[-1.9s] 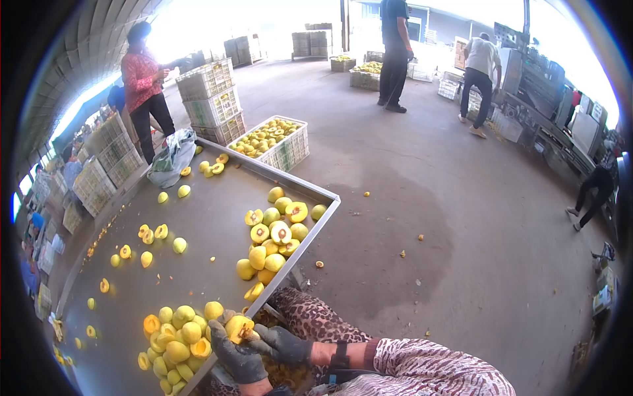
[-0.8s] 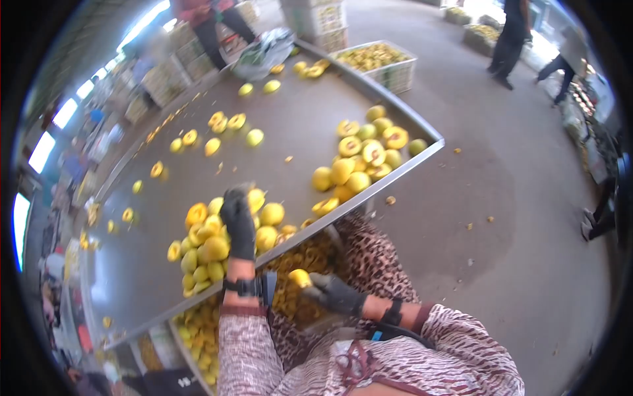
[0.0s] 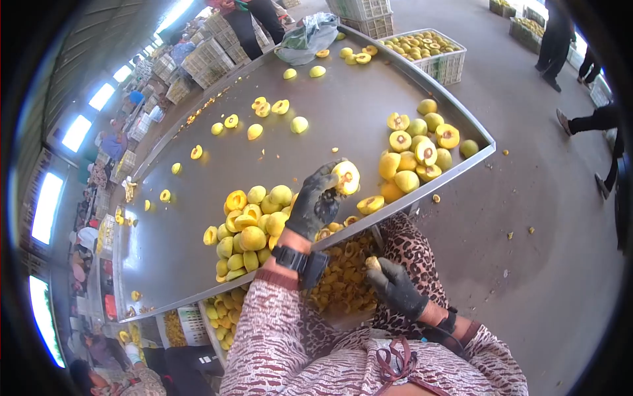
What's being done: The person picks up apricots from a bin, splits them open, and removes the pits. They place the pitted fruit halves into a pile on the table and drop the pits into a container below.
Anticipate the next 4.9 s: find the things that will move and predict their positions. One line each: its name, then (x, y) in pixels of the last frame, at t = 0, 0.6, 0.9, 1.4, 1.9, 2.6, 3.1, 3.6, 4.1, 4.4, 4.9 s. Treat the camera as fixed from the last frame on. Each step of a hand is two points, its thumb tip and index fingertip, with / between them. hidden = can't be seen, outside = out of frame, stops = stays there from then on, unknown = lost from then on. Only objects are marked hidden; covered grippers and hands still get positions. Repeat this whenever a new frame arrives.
small pitting knife: (373, 263) (352, 242) (357, 238) (345, 267) (348, 252) (346, 265) (340, 285) (355, 272) (384, 245) (387, 209) (337, 256)
yellow-green apricot half: (345, 178) (342, 233) (347, 233) (331, 245) (333, 247) (344, 249) (347, 263) (294, 189) stops
orange-yellow apricot half: (390, 165) (390, 165) (390, 165) (390, 165) (390, 165) (390, 165) (390, 165) (390, 165) (363, 172) (363, 211) (312, 247)
left hand: (337, 176)/(348, 165) (316, 222)/(341, 214) (320, 225)/(343, 211) (292, 236)/(329, 224) (300, 233)/(329, 228) (311, 237)/(339, 237) (303, 235)/(340, 250) (301, 188)/(297, 180) (367, 177)/(362, 163) (356, 220)/(360, 192) (282, 245)/(304, 222)
right hand: (370, 271)/(371, 274) (348, 258)/(343, 257) (355, 251)/(347, 254) (344, 279)/(346, 277) (343, 266)/(352, 265) (347, 278)/(340, 286) (345, 295)/(339, 298) (353, 282)/(356, 285) (375, 256)/(373, 255) (373, 221)/(363, 224) (335, 273)/(344, 269)

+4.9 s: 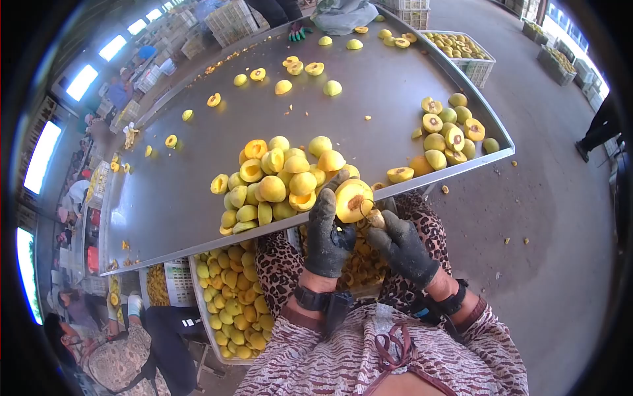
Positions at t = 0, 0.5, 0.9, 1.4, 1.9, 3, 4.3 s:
small pitting knife: (373, 215) (363, 222) (372, 231) (364, 249) (371, 247) (380, 215) (369, 243)
orange-yellow apricot half: (353, 200) (356, 206) (375, 210) (343, 188) (334, 170) stops
yellow apricot half: (400, 174) (400, 174) (400, 174) (400, 174) (400, 174) (357, 178) (316, 169)
left hand: (323, 192)/(345, 174) (324, 188)/(348, 185) (354, 186)/(369, 193) (317, 156)/(348, 167) (380, 161)/(375, 151) (337, 168)/(355, 156) (318, 138)/(315, 142)
right hand: (370, 232)/(377, 230) (358, 234)/(357, 229) (371, 241)/(364, 251) (364, 267)/(348, 264) (370, 259)/(369, 259) (375, 230)/(375, 225) (369, 251)/(364, 252)

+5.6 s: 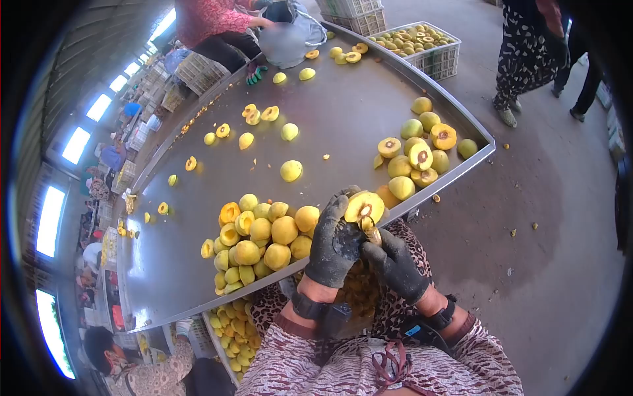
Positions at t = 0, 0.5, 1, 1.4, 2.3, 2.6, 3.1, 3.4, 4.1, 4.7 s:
small pitting knife: (369, 228) (356, 248) (350, 247) (343, 267) (348, 263) hidden hidden hidden (335, 295) (356, 260)
yellow-green apricot half: (291, 170) (291, 170) (291, 170) (291, 170) (291, 170) (291, 170) (291, 170) (291, 170) (291, 170) (282, 160)
yellow apricot half: (364, 207) (345, 237) (334, 241) (321, 253) (317, 262) (308, 272) (299, 300) (311, 341) (279, 213) hidden
left hand: (338, 200)/(356, 192) (315, 224)/(343, 218) (306, 242)/(333, 227) (290, 255)/(320, 235) (287, 249)/(313, 250) (280, 261)/(298, 261) (277, 293)/(275, 283) (301, 327)/(307, 322) (262, 191)/(283, 198) (287, 156)/(291, 149)
right hand: (365, 249)/(364, 243) (351, 264)/(351, 252) (346, 260)/(345, 263) (339, 280)/(336, 288) (343, 284)/(341, 267) (352, 286)/(339, 269) (329, 309)/(326, 301) (316, 340)/(310, 332) (334, 311)/(340, 307) (354, 275)/(357, 281)

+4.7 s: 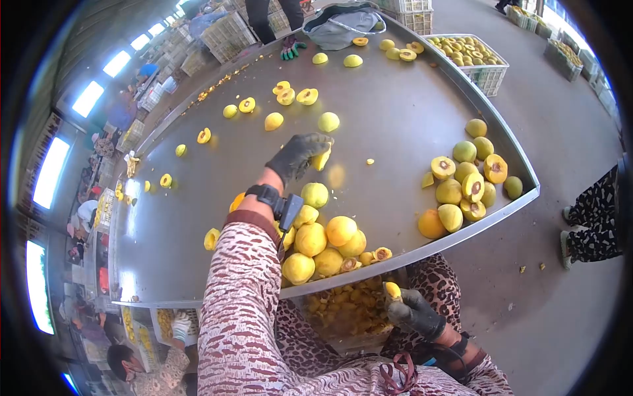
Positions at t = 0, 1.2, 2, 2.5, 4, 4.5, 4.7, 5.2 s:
small pitting knife: (392, 291) (376, 316) (373, 313) hidden (444, 289) (382, 315) (375, 318) (374, 322)
yellow-green apricot half: (321, 156) (334, 168) (363, 310) (367, 350) (284, 236) stops
yellow apricot half: (443, 166) (443, 166) (443, 166) (443, 166) (423, 170) (364, 296) (345, 307) (329, 319)
left hand: (327, 152)/(332, 144) (328, 172)/(335, 151) (359, 318)/(362, 298) (351, 330)/(366, 342) (424, 174)/(427, 158) (335, 279)/(360, 262) (322, 297)/(350, 281) (306, 308)/(335, 294)
right hand: (389, 308)/(387, 312) (375, 319)/(382, 315) (365, 328)/(360, 312) (371, 349)/(355, 340) (434, 306)/(436, 307) (374, 333)/(381, 324) (358, 333)/(367, 317) (359, 336)/(359, 316)

